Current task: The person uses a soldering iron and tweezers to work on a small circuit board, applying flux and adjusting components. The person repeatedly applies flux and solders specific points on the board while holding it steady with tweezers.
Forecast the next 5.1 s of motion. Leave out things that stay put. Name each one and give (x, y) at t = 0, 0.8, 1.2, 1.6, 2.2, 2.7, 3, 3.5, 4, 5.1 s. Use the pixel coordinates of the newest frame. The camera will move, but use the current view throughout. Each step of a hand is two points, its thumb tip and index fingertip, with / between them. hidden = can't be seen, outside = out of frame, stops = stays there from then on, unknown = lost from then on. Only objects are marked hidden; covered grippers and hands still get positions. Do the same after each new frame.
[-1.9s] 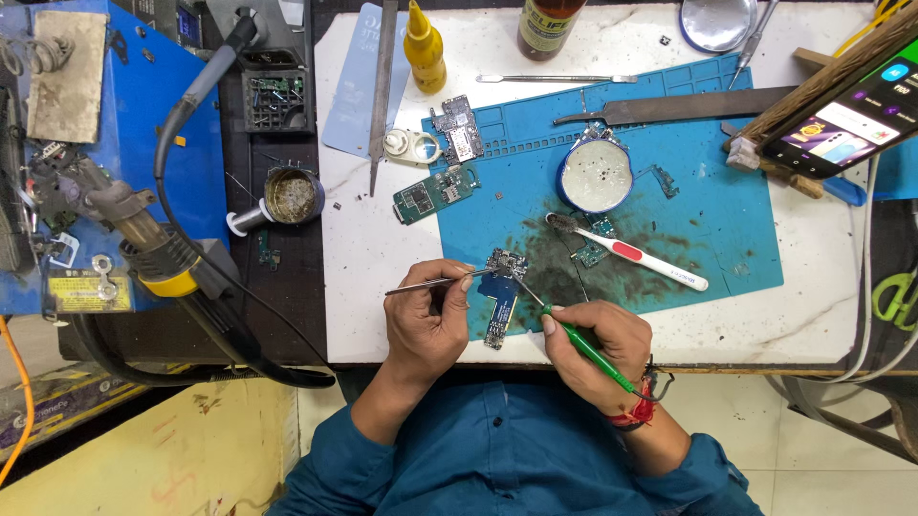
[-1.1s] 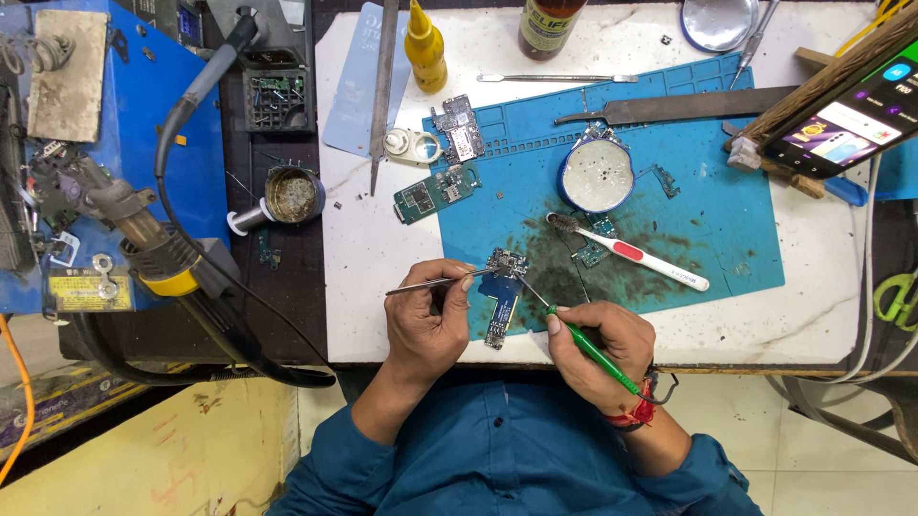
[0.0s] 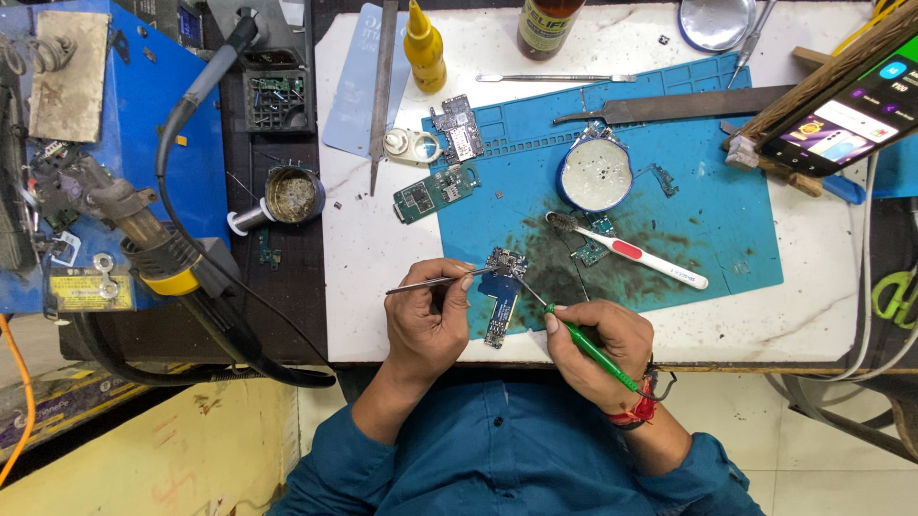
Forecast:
metal tweezers: (438, 281) (438, 280) (435, 277) (482, 203) (515, 177) (514, 176) (440, 251) (447, 289) stops
green soldering iron: (578, 335) (587, 337) (604, 336) (634, 320) (632, 318) (628, 319) (609, 323) (580, 334) stops
left hand: (466, 275)/(462, 269) (466, 273)/(462, 268) (467, 275)/(456, 263) (508, 211)/(504, 200) (543, 185)/(536, 177) (539, 180)/(530, 174) (475, 249)/(469, 244) (472, 281)/(467, 280) stops
right hand: (552, 316)/(562, 314) (563, 318)/(571, 314) (587, 323)/(597, 310) (626, 313)/(638, 300) (621, 310)/(631, 297) (617, 310)/(627, 298) (593, 311)/(602, 300) (555, 313)/(566, 310) stops

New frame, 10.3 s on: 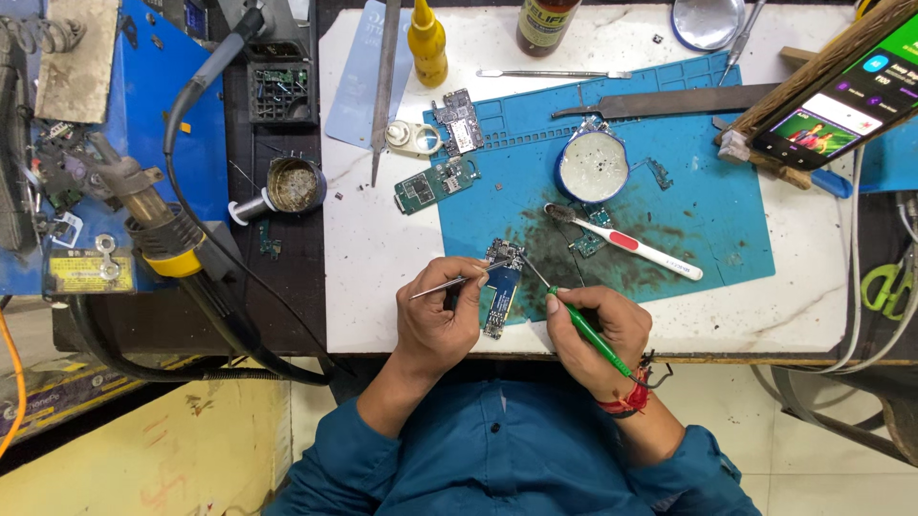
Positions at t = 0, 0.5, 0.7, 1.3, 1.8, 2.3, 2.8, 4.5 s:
green soldering iron: (578, 317) (584, 319) (602, 309) (584, 314) (585, 317) (588, 310) stops
right hand: (556, 298)/(565, 295) (561, 297)/(572, 295) (577, 292)/(584, 286) (560, 298)/(568, 292) (561, 302)/(568, 295) (564, 295)/(571, 287) stops

